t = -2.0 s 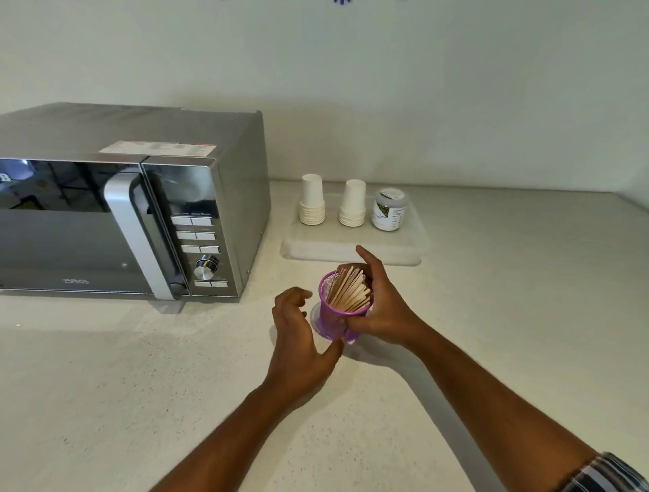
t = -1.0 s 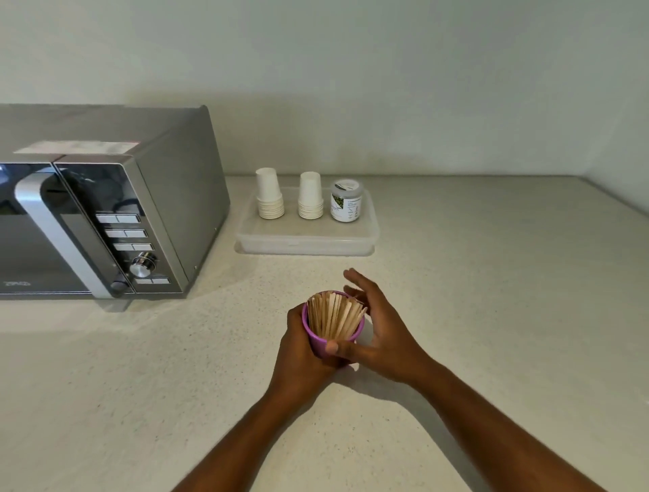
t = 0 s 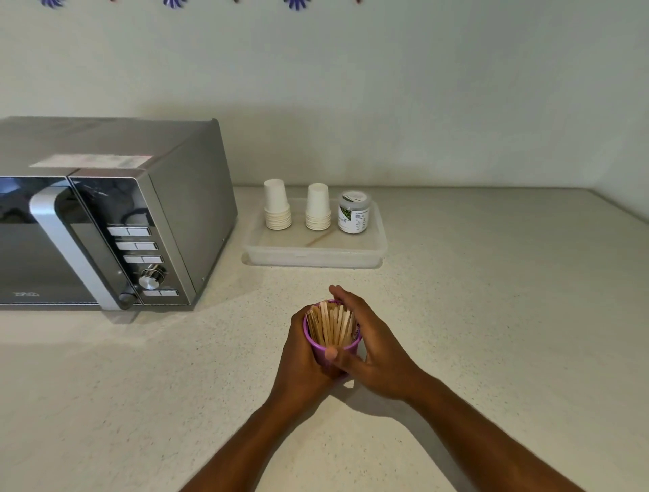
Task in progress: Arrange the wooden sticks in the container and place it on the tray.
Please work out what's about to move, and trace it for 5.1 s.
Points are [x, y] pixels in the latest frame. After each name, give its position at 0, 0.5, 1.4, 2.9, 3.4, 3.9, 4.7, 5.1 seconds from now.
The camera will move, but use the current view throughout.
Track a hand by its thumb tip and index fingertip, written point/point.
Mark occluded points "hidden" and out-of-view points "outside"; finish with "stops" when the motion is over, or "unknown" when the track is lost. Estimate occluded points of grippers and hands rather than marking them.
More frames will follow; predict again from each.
purple cup of wooden sticks: [333, 335] [316, 311] [307, 299] [312, 307] [325, 326] [340, 329] stops
left hand: [354, 363]/[328, 308] [339, 334]/[312, 295] [328, 320]/[297, 284] [337, 332]/[306, 289] [298, 299]/[309, 290] [315, 305]/[330, 296] [323, 302]/[328, 295] [321, 299]/[339, 297]
right hand: [326, 343]/[335, 288] [330, 238]/[329, 238] [319, 241]/[318, 243] [327, 268]/[324, 260] [364, 298]/[338, 293] [362, 302]/[343, 296] [355, 306]/[343, 300] [344, 304]/[342, 297]

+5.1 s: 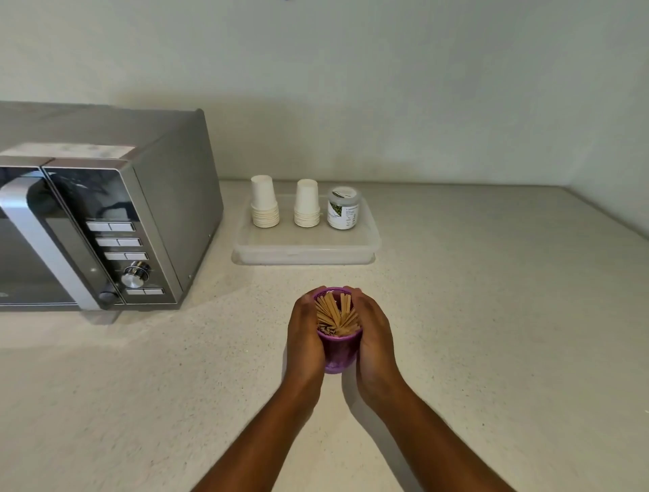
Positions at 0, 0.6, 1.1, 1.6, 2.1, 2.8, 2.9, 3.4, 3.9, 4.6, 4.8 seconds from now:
purple cup of wooden sticks: [338, 329] [337, 334] [355, 337] [352, 329] [347, 323] [357, 337] [336, 335] [346, 332] [352, 336] [345, 336] [341, 335]
left hand: [316, 295]/[333, 293] [301, 299]/[331, 301] [326, 297]/[346, 297] [320, 303]/[331, 290] [315, 307]/[319, 302] [321, 289]/[341, 292] [306, 289]/[333, 289] [302, 304]/[314, 291] [316, 297]/[337, 293] [306, 298]/[331, 295] [297, 295]/[324, 291]
right hand: [339, 300]/[336, 293] [377, 282]/[341, 287] [381, 295]/[352, 296] [373, 298]/[352, 286] [394, 274]/[353, 275] [372, 296]/[349, 291] [368, 294]/[348, 288] [392, 283]/[365, 275] [379, 290]/[358, 276] [378, 290]/[345, 283] [386, 292]/[350, 285]

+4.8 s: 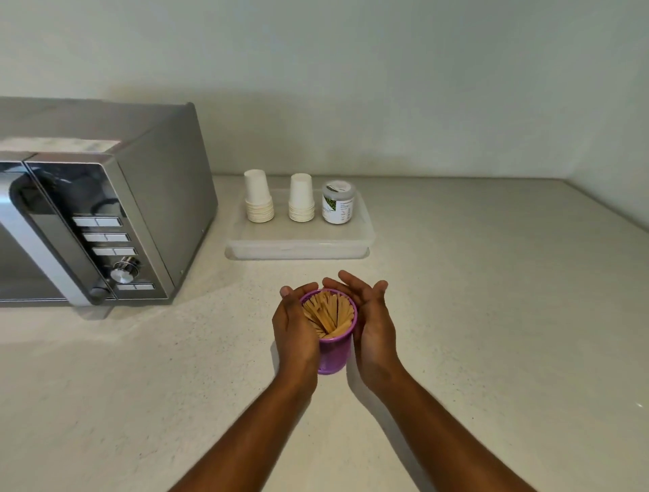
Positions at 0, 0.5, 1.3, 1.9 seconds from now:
purple cup of wooden sticks: [330, 330] [322, 329] [284, 241] [257, 205]
left hand: [285, 290]/[314, 285] [281, 302]/[310, 298] [263, 238]/[267, 222] [243, 207]/[239, 188]
right hand: [374, 286]/[340, 280] [320, 341]/[327, 302] [267, 258]/[294, 216] [242, 217]/[262, 189]

